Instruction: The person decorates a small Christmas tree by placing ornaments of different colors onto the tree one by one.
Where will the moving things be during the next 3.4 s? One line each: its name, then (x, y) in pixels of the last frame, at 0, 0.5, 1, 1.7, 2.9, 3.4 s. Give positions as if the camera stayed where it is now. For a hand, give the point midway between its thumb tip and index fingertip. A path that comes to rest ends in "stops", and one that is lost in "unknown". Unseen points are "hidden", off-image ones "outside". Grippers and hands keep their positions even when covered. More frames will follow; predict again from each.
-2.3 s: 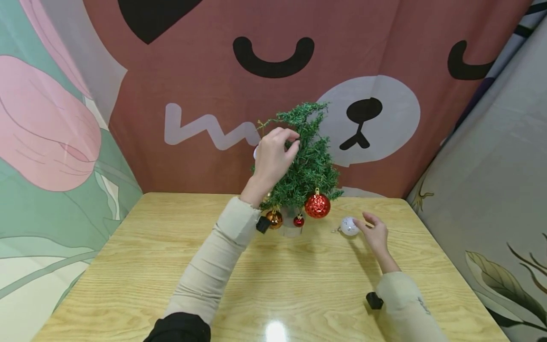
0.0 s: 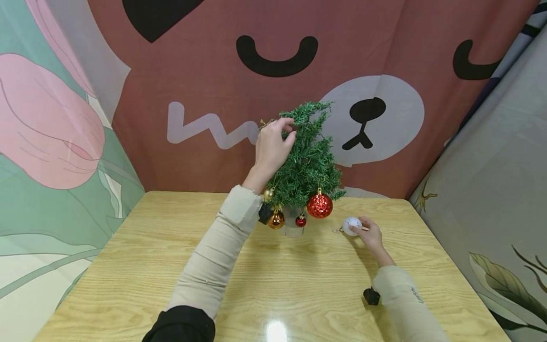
white ball ornament: hidden (354, 225) (355, 219) (361, 208) (363, 188) (363, 177)

